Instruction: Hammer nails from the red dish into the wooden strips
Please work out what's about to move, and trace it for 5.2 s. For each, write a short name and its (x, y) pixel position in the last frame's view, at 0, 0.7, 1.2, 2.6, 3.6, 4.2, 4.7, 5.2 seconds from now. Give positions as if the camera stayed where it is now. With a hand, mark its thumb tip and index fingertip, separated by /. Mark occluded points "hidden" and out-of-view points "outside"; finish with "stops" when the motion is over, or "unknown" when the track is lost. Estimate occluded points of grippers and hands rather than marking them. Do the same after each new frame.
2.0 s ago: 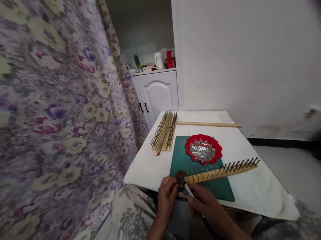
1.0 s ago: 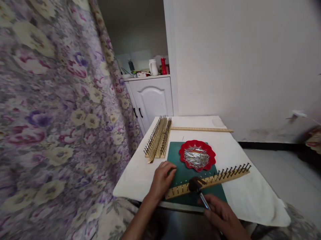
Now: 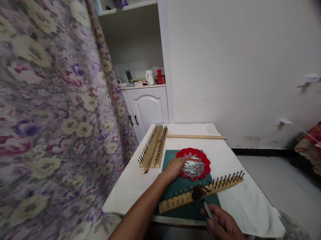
claw hammer: (204, 203) (205, 208) (200, 211) (192, 211) (167, 209) hidden hidden (211, 202)
left hand: (185, 166)/(186, 168) (164, 186)/(164, 181) (160, 201)/(161, 207) (161, 205)/(164, 207) (160, 206)/(163, 209) (182, 167)/(185, 168) (185, 162)/(186, 165) (181, 167)/(183, 166)
right hand: (206, 217)/(203, 218) (207, 224)/(204, 220) (202, 228)/(197, 222) (193, 226)/(191, 222) (167, 222)/(166, 220) unknown

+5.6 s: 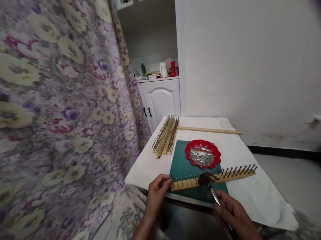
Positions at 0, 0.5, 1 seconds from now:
claw hammer: (211, 190) (209, 190) (183, 190)
left hand: (171, 179)/(171, 181) (173, 185)/(175, 188) (174, 186)/(176, 190)
right hand: (214, 202)/(210, 199) (210, 202)/(206, 198) (184, 200)/(183, 199)

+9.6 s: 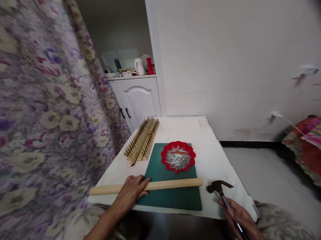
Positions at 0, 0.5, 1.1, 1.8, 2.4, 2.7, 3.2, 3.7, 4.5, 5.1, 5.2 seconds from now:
claw hammer: (223, 198) (216, 184) (213, 185) (214, 187) (214, 188) (215, 189) (218, 169) (208, 171) (211, 172) (216, 178) (216, 178)
plain wooden strip with holes: (147, 187) (145, 194) (138, 196) (139, 201) (141, 198) (142, 196) stops
left hand: (148, 192)/(151, 179) (145, 197)/(147, 185) (142, 199)/(144, 188) (139, 203)/(144, 192) (148, 202)/(150, 188) (166, 196)/(167, 187) (168, 190)/(170, 181) (183, 156)/(183, 156) (187, 158)/(186, 158) (195, 175)/(197, 179) (195, 175)/(197, 179)
right hand: (227, 207)/(218, 202) (219, 191)/(214, 189) (217, 193)/(210, 190) (218, 194)/(211, 192) (217, 196)/(209, 192) (218, 197)/(211, 193) (220, 173)/(214, 173) (210, 174)/(207, 177) (213, 174)/(208, 176) (218, 180)/(213, 182) (218, 180)/(213, 183)

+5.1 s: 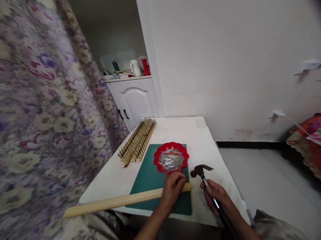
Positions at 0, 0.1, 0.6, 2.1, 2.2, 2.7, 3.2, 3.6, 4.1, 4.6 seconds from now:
claw hammer: (206, 183) (205, 183) (202, 184) (200, 178) (200, 178) (201, 177) (200, 178) (202, 177) stops
left hand: (185, 179)/(186, 183) (185, 179)/(186, 183) (185, 182)/(187, 185) (177, 191)/(180, 187) (175, 186)/(178, 184) (169, 170)/(168, 171) (172, 176)/(173, 178) (188, 193)/(190, 198) (192, 188)/(188, 185) (190, 188)/(190, 187)
right hand: (207, 185)/(203, 187) (206, 185)/(202, 188) (205, 189)/(199, 190) (201, 181)/(197, 182) (201, 181)/(197, 183) (203, 181)/(199, 183) (198, 184)/(198, 182) (198, 184)/(199, 181) (200, 187)/(199, 183) (200, 187)/(200, 183)

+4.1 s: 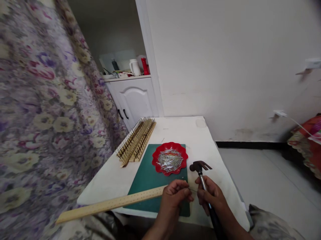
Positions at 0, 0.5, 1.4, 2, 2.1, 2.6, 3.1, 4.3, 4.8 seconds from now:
claw hammer: (202, 179) (202, 180) (202, 181) (198, 187) (197, 188) (196, 188) (200, 180) stops
steel nail: (191, 191) (188, 188) (185, 183) stops
steel nail: hidden hidden hidden hidden hidden hidden hidden (174, 173) (180, 179)
left hand: (190, 189)/(187, 186) (188, 189)/(188, 188) (184, 183)/(186, 187) (184, 183)/(185, 188) (183, 184)/(185, 190) (183, 184)/(186, 189) (171, 167)/(172, 169) (174, 174)/(174, 177) (179, 181)/(180, 182)
right hand: (198, 188)/(198, 184) (198, 188)/(198, 184) (198, 188)/(198, 185) (201, 192)/(196, 193) (199, 193)/(193, 194) (198, 192)/(193, 192) (201, 184)/(198, 185) stops

